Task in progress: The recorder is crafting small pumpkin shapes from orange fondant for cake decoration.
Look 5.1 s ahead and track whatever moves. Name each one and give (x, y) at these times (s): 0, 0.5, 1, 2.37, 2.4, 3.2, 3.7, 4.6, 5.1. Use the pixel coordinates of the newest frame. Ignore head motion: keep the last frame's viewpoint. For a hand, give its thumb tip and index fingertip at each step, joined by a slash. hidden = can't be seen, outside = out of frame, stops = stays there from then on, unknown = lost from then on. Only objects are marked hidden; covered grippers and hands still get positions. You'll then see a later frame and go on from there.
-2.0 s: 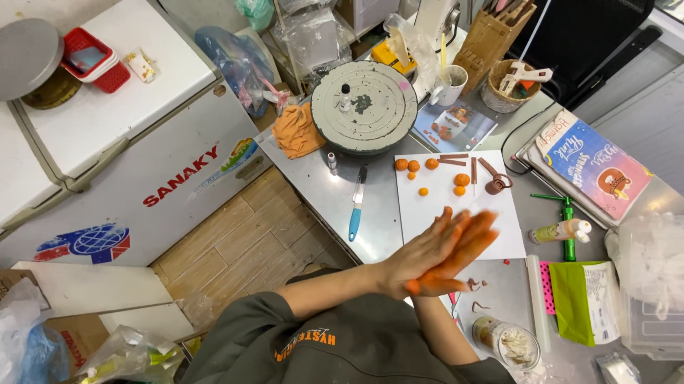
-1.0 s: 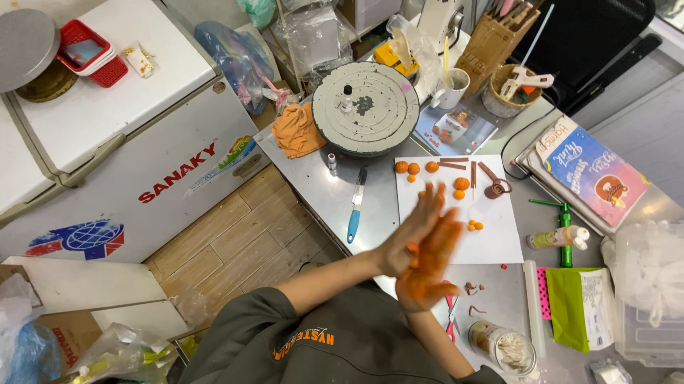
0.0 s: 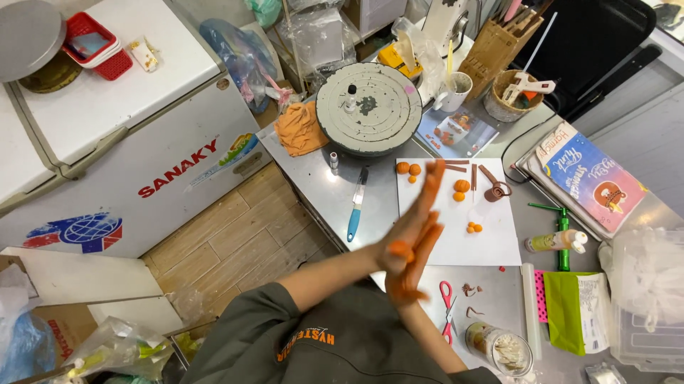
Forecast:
orange fondant ball: hidden hidden hidden (436, 247) (436, 248) (434, 258) (432, 265) hidden hidden
left hand: (405, 251)/(434, 180) (418, 247)/(430, 181) (413, 237)/(425, 177) (432, 263)/(445, 236) (433, 263)/(445, 238) (466, 297)/(485, 226) (424, 278)/(439, 258) (420, 272)/(428, 194) (397, 303)/(457, 229)
right hand: (458, 255)/(462, 219) (441, 252)/(451, 215) (445, 276)/(430, 213) (494, 235)/(464, 191) (493, 235)/(464, 192) (473, 249)/(450, 194) (493, 238)/(442, 189) (437, 285)/(451, 232) (419, 293)/(457, 254)

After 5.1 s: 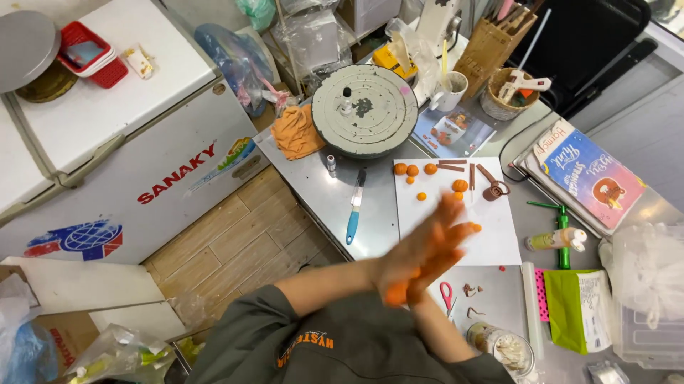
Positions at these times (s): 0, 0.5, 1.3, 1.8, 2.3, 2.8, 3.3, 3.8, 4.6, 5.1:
orange fondant ball: hidden hidden hidden hidden (423, 255) (420, 249) (451, 242) (449, 245) (445, 251) (440, 250)
left hand: (393, 296)/(450, 220) (433, 245)/(412, 178) (370, 302)/(420, 258) (385, 280)/(459, 221) (396, 263)/(450, 187) (406, 256)/(442, 179) (457, 261)/(446, 229) (449, 245)/(465, 206) (441, 272)/(461, 239) (433, 278)/(452, 232)
right hand: (417, 286)/(455, 246) (410, 283)/(435, 259) (475, 317)/(515, 278) (426, 247)/(457, 226) (503, 311)/(517, 233) (476, 253)/(468, 195) (510, 235)/(491, 185) (488, 222)/(460, 179) (510, 230)/(476, 178) (499, 225)/(463, 178)

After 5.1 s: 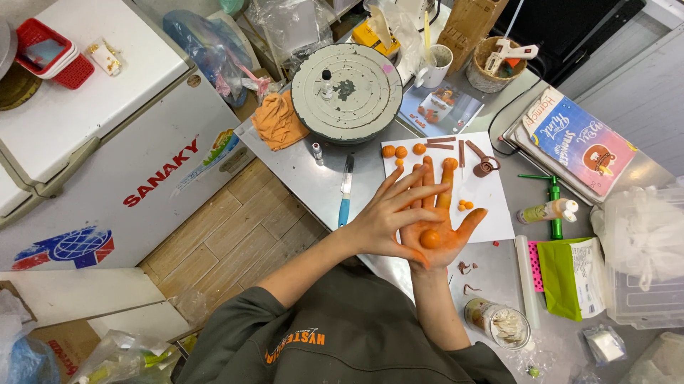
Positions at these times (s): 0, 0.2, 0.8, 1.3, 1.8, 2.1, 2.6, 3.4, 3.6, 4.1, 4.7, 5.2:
orange fondant ball: (430, 239) (424, 235) (417, 239) (391, 242) (404, 249) hidden hidden hidden hidden hidden (407, 229) (413, 248)
left hand: (423, 268)/(440, 220) (421, 250)/(430, 229) (408, 243)/(429, 218) (359, 226)/(381, 144) (396, 257)/(403, 174) (400, 242)/(388, 165) (399, 230)/(390, 158) (410, 288)/(426, 234) (413, 296)/(441, 241) (406, 293)/(433, 226) (406, 221)/(414, 189) (412, 262)/(414, 239)
right hand: (486, 210)/(448, 164) (484, 208)/(446, 165) (466, 204)/(432, 168) (434, 241)/(417, 191) (485, 268)/(483, 192) (408, 297)/(426, 240) (423, 278)/(417, 207) (473, 247)/(470, 183) (448, 242)/(436, 191) (472, 244)/(463, 181) (460, 220)/(414, 190) (465, 216)/(419, 181)

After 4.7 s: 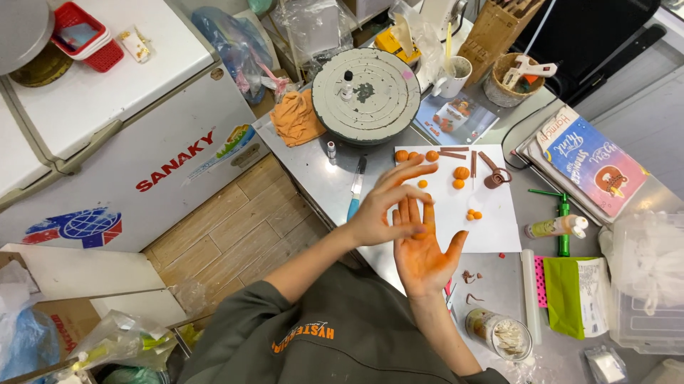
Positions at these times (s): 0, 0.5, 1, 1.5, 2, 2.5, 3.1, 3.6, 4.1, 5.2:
orange fondant ball: (419, 231) (423, 252) (424, 251) (425, 249) (428, 246) (429, 248) (430, 252) (423, 249) (421, 243) (412, 236)
left hand: (419, 223)/(428, 193) (421, 265)/(424, 242) (456, 287)/(476, 224) (418, 255)/(439, 195) (424, 264)/(424, 238) (453, 304)/(490, 238) (428, 272)/(435, 239) (421, 264)/(426, 242) (413, 255)/(427, 239) (407, 251)/(414, 232)
right hand: (471, 228)/(426, 195) (477, 223)/(433, 187) (469, 226)/(431, 180) (489, 227)/(450, 177) (487, 223)/(446, 178) (445, 210)/(416, 177) (492, 222)/(453, 173) (476, 209)/(433, 168) (471, 206)/(425, 171) (463, 200)/(418, 169)

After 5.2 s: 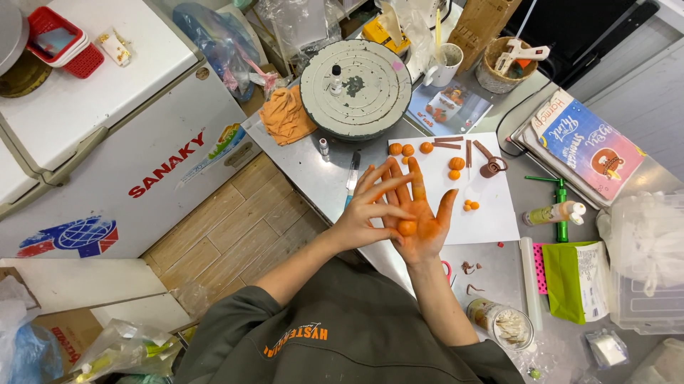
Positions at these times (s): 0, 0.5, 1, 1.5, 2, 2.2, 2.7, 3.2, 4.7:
orange fondant ball: (407, 227) (414, 229) (422, 232) (417, 232) (423, 232) (424, 230) (406, 209) (399, 212) (270, 134)
blue-handled metal spatula: (351, 189) (351, 189) (351, 189) (351, 189) (351, 189) (351, 189) (351, 189) (351, 189) (297, 143)
left hand: (403, 242)/(410, 223) (446, 254)/(467, 197) (412, 248)/(427, 218) (409, 249)/(429, 219) (419, 255)/(424, 225) (423, 249)/(427, 219) (402, 215)/(409, 198) (398, 222)/(402, 188) (272, 146)/(265, 123)
right hand: (458, 189)/(411, 159) (454, 201)/(419, 161) (486, 203)/(433, 159) (471, 196)/(422, 160) (491, 210)/(452, 157) (495, 215)/(461, 158) (425, 218)/(405, 199) (416, 221)/(403, 208) (312, 169)/(329, 132)

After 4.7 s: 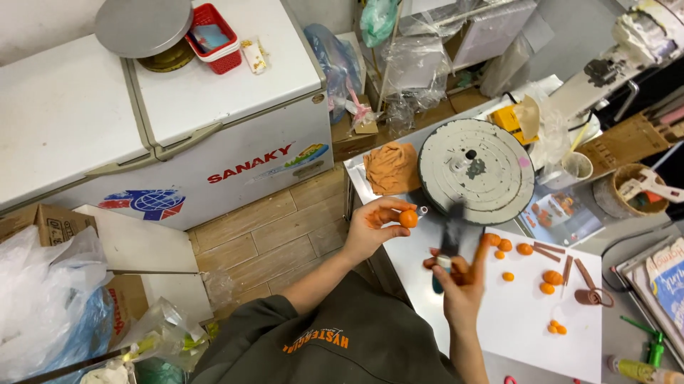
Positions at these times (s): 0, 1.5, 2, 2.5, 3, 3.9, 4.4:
orange fondant ball: (408, 219) (412, 204) (425, 222) (417, 216) (412, 215) (425, 227) (415, 222)
blue-handled metal spatula: (447, 250) (450, 225) (439, 238) (433, 234) (449, 236) (440, 239) (435, 238)
left hand: (407, 232)/(407, 206) (411, 215)/(403, 183) (425, 232)/(417, 215) (411, 221)/(413, 207) (408, 226)/(408, 176) (425, 235)/(419, 219) (400, 223)/(406, 191)
right hand: (436, 265)/(462, 231) (436, 243)/(431, 233) (431, 245)/(428, 229) (428, 244)/(420, 238) (442, 252)/(428, 249) (434, 249)/(422, 237) (434, 254)/(422, 257)

